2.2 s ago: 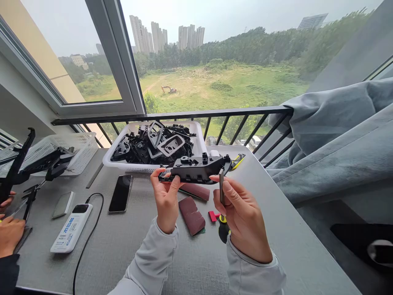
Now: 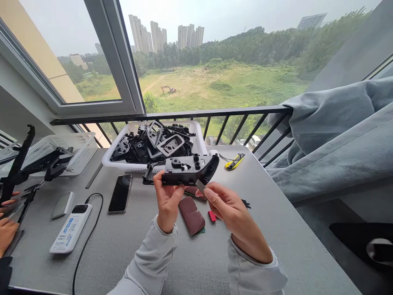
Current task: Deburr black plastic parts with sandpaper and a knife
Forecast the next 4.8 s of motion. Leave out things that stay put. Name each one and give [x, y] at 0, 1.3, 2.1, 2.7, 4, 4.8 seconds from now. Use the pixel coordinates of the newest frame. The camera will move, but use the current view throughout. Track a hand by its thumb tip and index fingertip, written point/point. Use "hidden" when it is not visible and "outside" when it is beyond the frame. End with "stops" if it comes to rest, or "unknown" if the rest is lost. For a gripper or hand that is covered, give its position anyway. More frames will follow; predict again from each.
black plastic switch panel part: [185, 170] [179, 171] [181, 171] [189, 175] [189, 174] [175, 173]
flat file with black and yellow handle: [220, 205] [219, 207] [221, 205] [219, 211] [218, 212] [207, 211]
left hand: [183, 183]/[167, 172] [188, 186]/[162, 168] [186, 186]/[159, 165] [187, 186]/[165, 165] [189, 186]/[165, 165] [177, 179]/[159, 164]
right hand: [203, 188]/[204, 202] [203, 189]/[206, 204] [206, 187]/[203, 198] [215, 186]/[201, 186] [213, 186]/[199, 185] [191, 186]/[182, 186]

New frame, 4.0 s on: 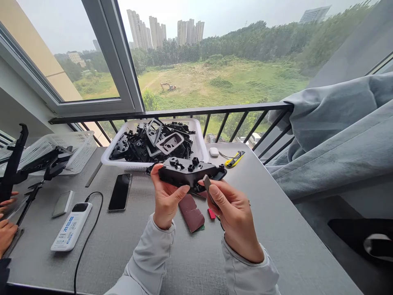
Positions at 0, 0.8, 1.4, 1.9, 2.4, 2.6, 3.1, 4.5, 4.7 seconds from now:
black plastic switch panel part: [187, 172] [174, 172] [162, 172] [159, 172] [170, 172] [176, 171] [180, 168] [153, 162] [155, 162]
flat file with black and yellow handle: [216, 210] [205, 208] [220, 203] [225, 207] [215, 202] [212, 202] [210, 203] [193, 217] [196, 215]
left hand: [187, 184]/[163, 164] [175, 177]/[157, 162] [175, 179]/[168, 170] [180, 182]/[174, 175] [175, 180]/[168, 175] [176, 181]/[166, 176] [181, 178]/[165, 166] [165, 181]/[160, 183] [166, 181]/[160, 182]
right hand: [211, 184]/[198, 183] [189, 184]/[180, 184] [198, 180]/[192, 178] [196, 184]/[190, 179] [203, 177]/[197, 174] [207, 177]/[196, 175] [204, 177]/[194, 174] [181, 184]/[184, 198] [183, 184]/[188, 197]

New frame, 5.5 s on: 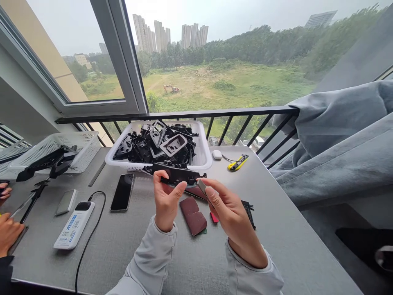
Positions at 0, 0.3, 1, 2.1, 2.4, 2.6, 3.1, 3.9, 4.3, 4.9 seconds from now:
black plastic switch panel part: [175, 175] [178, 170] [177, 173] [176, 169] [177, 169] [176, 169] [181, 172] [179, 167] [166, 169] [179, 164]
flat file with black and yellow handle: [218, 210] [220, 212] [221, 213] [239, 222] [240, 221] [241, 220] [218, 213] [224, 214] [235, 221] [219, 214]
left hand: [183, 181]/[167, 178] [178, 174]/[171, 173] [183, 179]/[171, 177] [189, 191]/[191, 186] [188, 190]/[188, 187] [188, 188]/[184, 185] [183, 178]/[171, 182] [181, 181]/[176, 187] [181, 181]/[180, 187] [189, 188]/[176, 184]
right hand: [207, 187]/[195, 181] [204, 188]/[192, 184] [204, 188]/[195, 187] [207, 193]/[210, 206] [208, 193]/[211, 206] [209, 192]/[210, 204] [208, 186]/[200, 198] [206, 191]/[198, 193] [200, 191]/[195, 194] [205, 187]/[196, 192]

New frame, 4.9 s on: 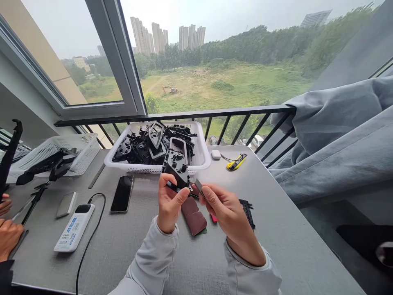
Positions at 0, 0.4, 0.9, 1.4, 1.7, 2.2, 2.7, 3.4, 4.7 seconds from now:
black plastic switch panel part: [177, 165] [179, 162] [175, 161] [167, 162] [166, 162] [174, 169] [171, 254] outside outside
flat file with black and yellow handle: [216, 213] [207, 224] [204, 219] [201, 228] [196, 241] outside hidden outside outside
left hand: [186, 188]/[174, 185] [182, 187]/[171, 186] [175, 185]/[165, 186] [166, 187]/[156, 188] [160, 190]/[151, 190] [165, 214]/[156, 210] outside outside outside
right hand: [203, 186]/[194, 192] [196, 200]/[181, 188] [192, 188]/[193, 200] [196, 185]/[181, 193] [178, 196]/[172, 209] [187, 230]/[178, 249] outside outside outside

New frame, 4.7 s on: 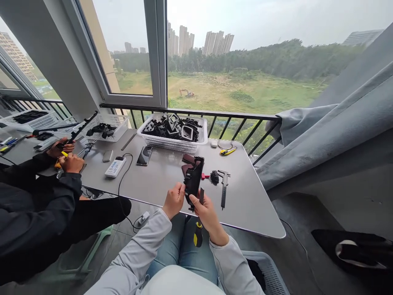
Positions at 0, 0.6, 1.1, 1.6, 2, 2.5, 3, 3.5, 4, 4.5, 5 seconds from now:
black plastic switch panel part: [194, 180] [183, 187] [184, 187] [186, 189] [185, 187] [185, 187] [175, 179] stops
flat file with black and yellow handle: [200, 217] [190, 224] [191, 225] [194, 224] [193, 222] [192, 221] [190, 226] [191, 213] [191, 211] stops
left hand: [186, 184]/[182, 194] [181, 187]/[179, 188] [176, 189]/[173, 185] [180, 192]/[179, 195] [175, 185]/[167, 186] [178, 187]/[179, 187] [176, 182]/[171, 181] [171, 178]/[170, 181] stops
right hand: [189, 194]/[190, 194] [188, 196]/[190, 201] [188, 197]/[190, 202] [188, 197]/[190, 201] [189, 195]/[192, 201] [191, 194]/[192, 201] [188, 205]/[186, 207] [186, 197]/[183, 203] [183, 200]/[182, 202] [182, 200]/[180, 202] [181, 194]/[183, 199]

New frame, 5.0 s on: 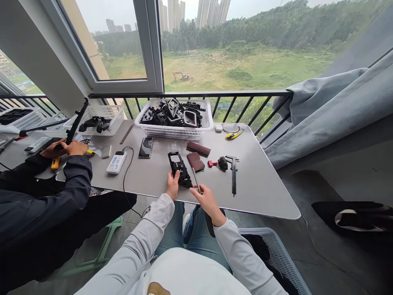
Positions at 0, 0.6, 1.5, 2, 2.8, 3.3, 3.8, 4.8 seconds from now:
flat file with black and yellow handle: [203, 200] [196, 189] [193, 186] [195, 188] [197, 194] [195, 196] [196, 198] [196, 200]
left hand: [178, 170]/[176, 172] [179, 169]/[176, 172] [174, 171]/[172, 173] [172, 171]/[172, 172] [170, 168]/[176, 172] [182, 175]/[179, 168] [186, 177]/[181, 169] [180, 174]/[176, 169]
right hand: [191, 186]/[192, 191] [185, 178]/[185, 182] [185, 177]/[187, 181] [184, 177]/[184, 181] [186, 177]/[190, 179] [188, 179]/[190, 179] [190, 179]/[191, 178] [202, 171]/[190, 177]

